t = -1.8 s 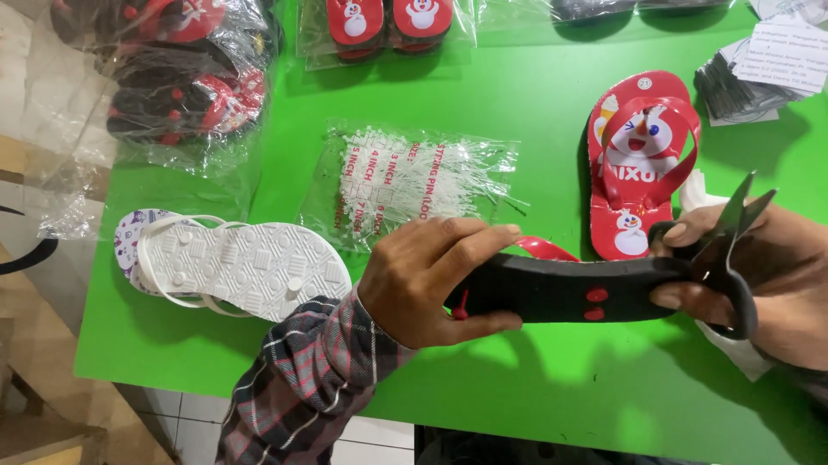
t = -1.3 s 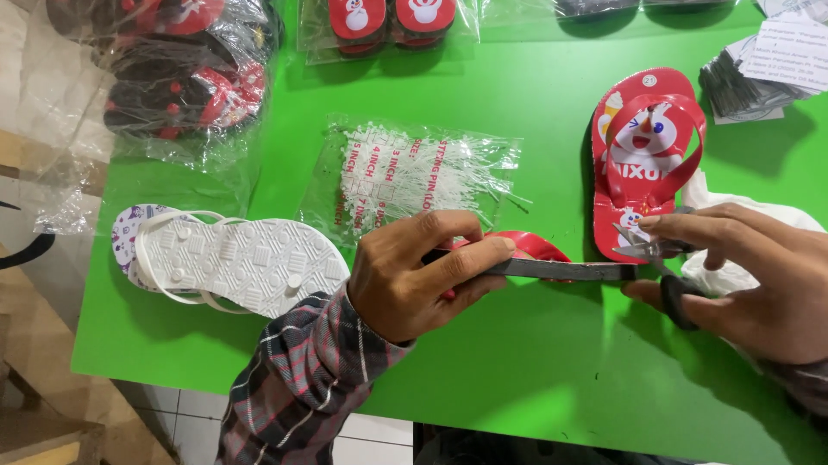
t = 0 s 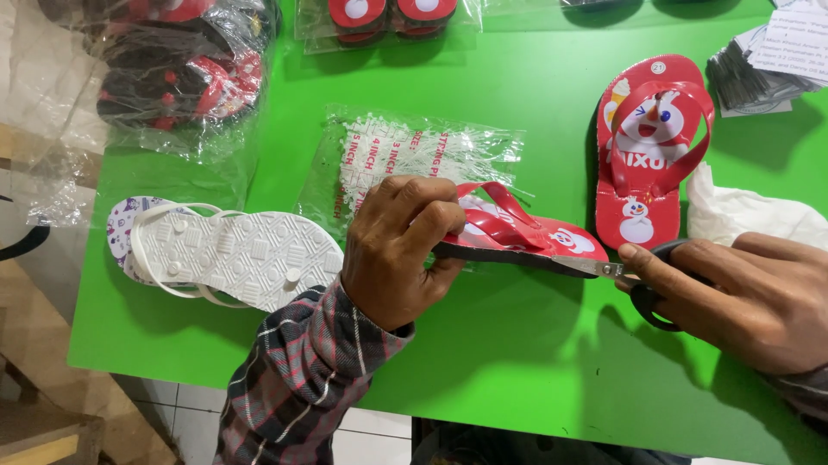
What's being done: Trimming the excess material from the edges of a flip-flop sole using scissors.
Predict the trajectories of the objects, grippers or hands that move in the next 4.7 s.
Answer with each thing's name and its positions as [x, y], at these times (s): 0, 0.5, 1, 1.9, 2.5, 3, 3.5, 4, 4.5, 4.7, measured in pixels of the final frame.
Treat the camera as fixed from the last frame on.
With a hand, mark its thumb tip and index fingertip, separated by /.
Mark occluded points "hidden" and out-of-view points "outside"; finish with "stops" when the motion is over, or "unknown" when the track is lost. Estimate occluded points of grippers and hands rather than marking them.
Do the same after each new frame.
black-handled scissors: [621, 271] [620, 271] [620, 270] [621, 270] [622, 268] [618, 277] [631, 258] [630, 262] [630, 261] [636, 251]
left hand: [444, 236]/[452, 228] [438, 237]/[453, 228] [441, 239]/[454, 227] [445, 232]/[453, 226] [450, 227]/[454, 224] [445, 238]/[450, 217] [431, 233]/[435, 215] [422, 237]/[433, 221] [422, 237]/[433, 222] [428, 237]/[434, 212]
right hand: [656, 291]/[626, 245] [652, 284]/[625, 244] [626, 289]/[622, 241] [643, 279]/[625, 242] [621, 286]/[625, 242] [644, 292]/[627, 251] [618, 276]/[643, 231] [666, 275]/[643, 233] [662, 273]/[641, 230] [629, 268]/[645, 226]

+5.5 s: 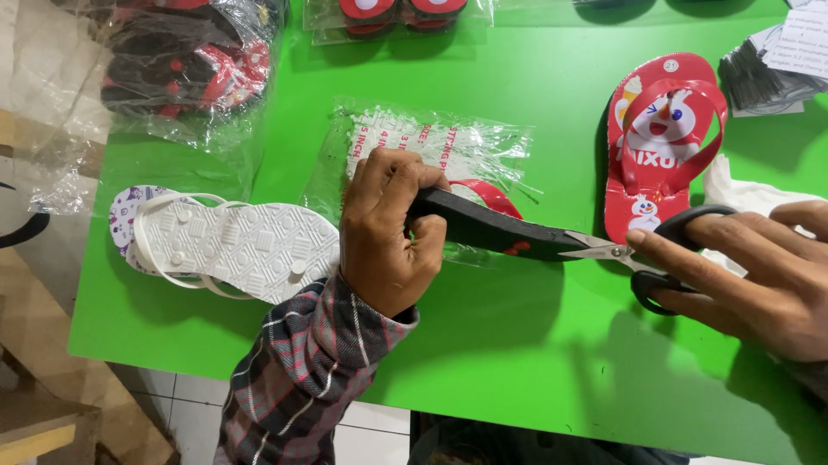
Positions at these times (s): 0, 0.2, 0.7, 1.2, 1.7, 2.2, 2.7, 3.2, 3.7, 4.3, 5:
red flip-flop with black sole: [494, 227] [494, 228] [495, 228] [497, 229] [498, 230] [499, 229] [503, 229] [545, 211] [585, 213] [586, 225] [619, 205]
black-handled scissors: [626, 254] [620, 256] [619, 257] [629, 257] [618, 258] [613, 263] [615, 248] [643, 238] [658, 231] [610, 272] [600, 296]
left hand: [416, 214]/[438, 189] [415, 210]/[438, 190] [415, 209]/[440, 188] [420, 211]/[445, 189] [418, 213]/[447, 186] [420, 209]/[450, 189] [426, 217]/[450, 188] [440, 192]/[458, 156] [486, 223]/[507, 185] [530, 281]/[517, 255] [532, 268]/[529, 254]
right hand: [645, 287]/[634, 231] [648, 299]/[628, 241] [660, 297]/[629, 245] [656, 295]/[633, 236] [660, 291]/[627, 239] [635, 292]/[620, 239] [645, 282]/[622, 228] [627, 279]/[647, 211] [640, 283]/[665, 203] [615, 317]/[618, 258] [604, 344]/[611, 279]

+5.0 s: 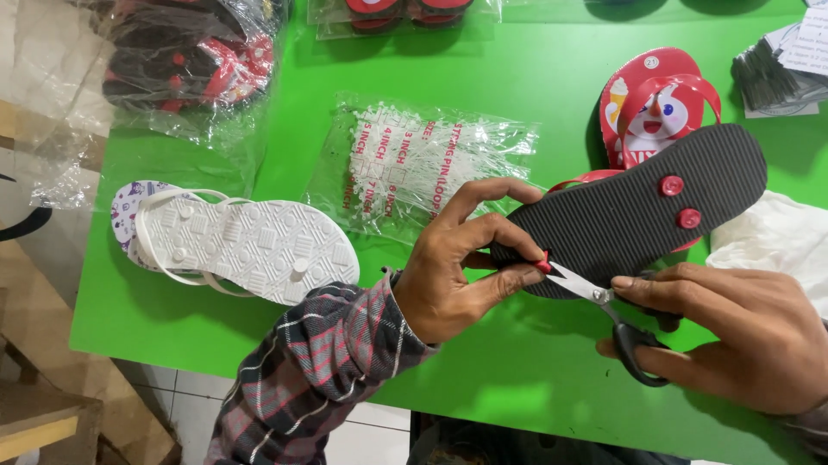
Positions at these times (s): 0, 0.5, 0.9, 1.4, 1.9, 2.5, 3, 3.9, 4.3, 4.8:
red flip-flop with black sole: [630, 209] [645, 214] [648, 214] [649, 217] [649, 220] [644, 201] [592, 232] [540, 257] [513, 236] [518, 249]
black-handled scissors: [607, 300] [607, 302] [610, 302] [611, 302] [610, 304] [736, 224] [699, 246] [666, 281] [658, 284] [635, 294]
left hand: [538, 272]/[536, 257] [542, 277]/[538, 266] [543, 278]/[539, 267] [544, 278]/[540, 267] [542, 278]/[538, 267] [551, 282]/[551, 284] [615, 403]/[642, 373] [492, 247]/[505, 238] [455, 225]/[468, 211] [445, 244]/[473, 218]
right hand: [610, 348]/[619, 283] [624, 348]/[619, 288] [627, 340]/[625, 288] [629, 344]/[624, 291] [629, 349]/[620, 289] [682, 281]/[730, 200] [634, 318]/[670, 242] [665, 343]/[667, 250] [651, 315]/[655, 264] [618, 321]/[626, 255]

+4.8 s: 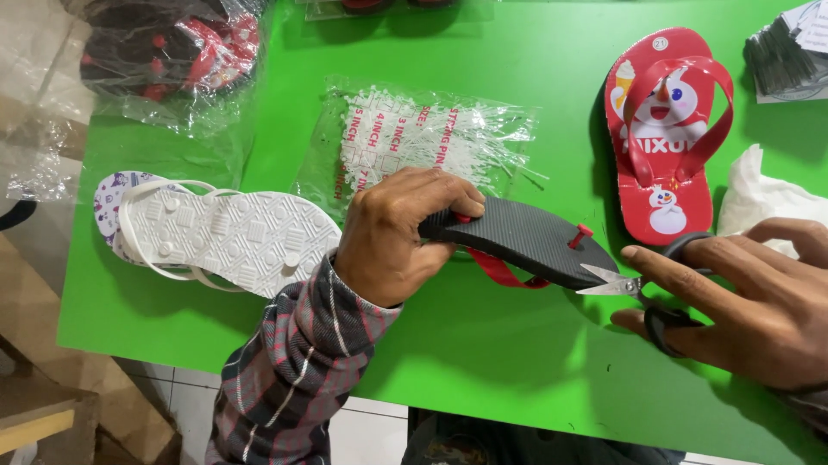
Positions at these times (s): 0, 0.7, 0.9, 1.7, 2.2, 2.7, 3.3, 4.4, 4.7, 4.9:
left hand: [442, 237]/[472, 210] [438, 234]/[471, 209] [437, 235]/[472, 209] [443, 236]/[473, 210] [444, 235]/[476, 208] [441, 235]/[475, 210] [455, 235]/[481, 217] stops
right hand: [620, 314]/[629, 247] [618, 305]/[638, 246] [618, 307]/[642, 249] [608, 316]/[639, 254] [612, 316]/[646, 261] [620, 313]/[650, 260] [615, 320]/[653, 266] [613, 319]/[653, 275] [630, 310]/[654, 276] [647, 317]/[653, 274]

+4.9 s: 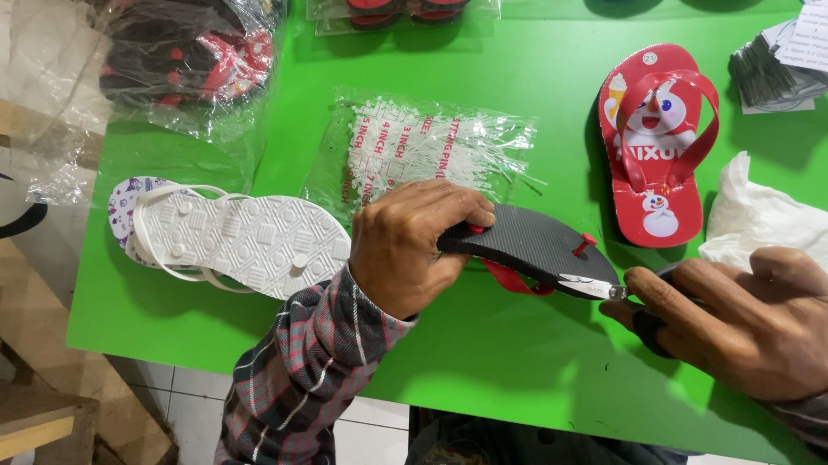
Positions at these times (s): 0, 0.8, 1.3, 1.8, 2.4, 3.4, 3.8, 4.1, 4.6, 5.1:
red flip-flop with black sole: [525, 245] [529, 247] [531, 249] [537, 252] [547, 255] [537, 272] [536, 285] [536, 289] [541, 300] [542, 302]
black-handled scissors: [622, 294] [621, 294] [620, 293] [620, 295] [658, 269] [633, 259] [623, 291] [629, 271] [609, 282] [613, 287]
left hand: [458, 239]/[484, 220] [458, 239]/[486, 224] [458, 240]/[488, 225] [460, 244]/[494, 230] [534, 263]/[496, 183] [519, 275]/[505, 233] [512, 286]/[504, 244] [513, 293]/[506, 246] [521, 300]/[517, 258] [520, 301]/[517, 261]
right hand: [642, 315]/[646, 273] [609, 314]/[640, 272] [625, 302]/[644, 276] [623, 310]/[638, 279] [623, 287]/[648, 261] [663, 301]/[655, 236] [670, 320]/[637, 267] [662, 311]/[650, 249] [656, 319]/[627, 268] [656, 322]/[632, 274]

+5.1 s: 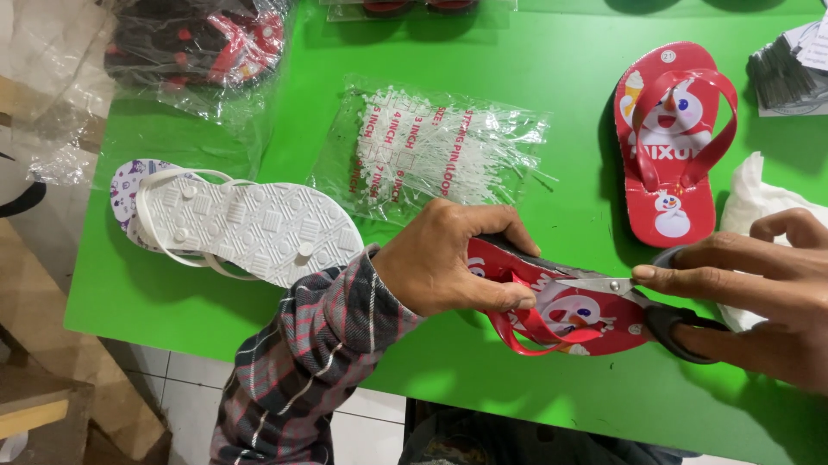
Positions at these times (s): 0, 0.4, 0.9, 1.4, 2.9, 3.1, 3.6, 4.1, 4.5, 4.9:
red flip-flop with black sole: [554, 300] [554, 300] [557, 299] [524, 255] [514, 250] [514, 250] [514, 252] [521, 256] stops
black-handled scissors: [622, 287] [622, 285] [626, 275] [647, 260] [635, 259] [634, 256] [641, 261] [645, 268] stops
left hand: [531, 298]/[529, 257] [531, 299]/[530, 258] [532, 301]/[529, 260] [499, 261]/[493, 221] [482, 253]/[487, 218] [479, 252]/[493, 215] [479, 252]/[492, 217] [483, 255]/[498, 223] stops
right hand: [665, 324]/[643, 274] [668, 317]/[639, 275] [670, 317]/[646, 266] [655, 317]/[661, 237] [611, 290]/[646, 234] [614, 278]/[641, 234] [621, 273]/[656, 247] [640, 279]/[667, 247] [632, 281]/[669, 245] [635, 286]/[675, 249]

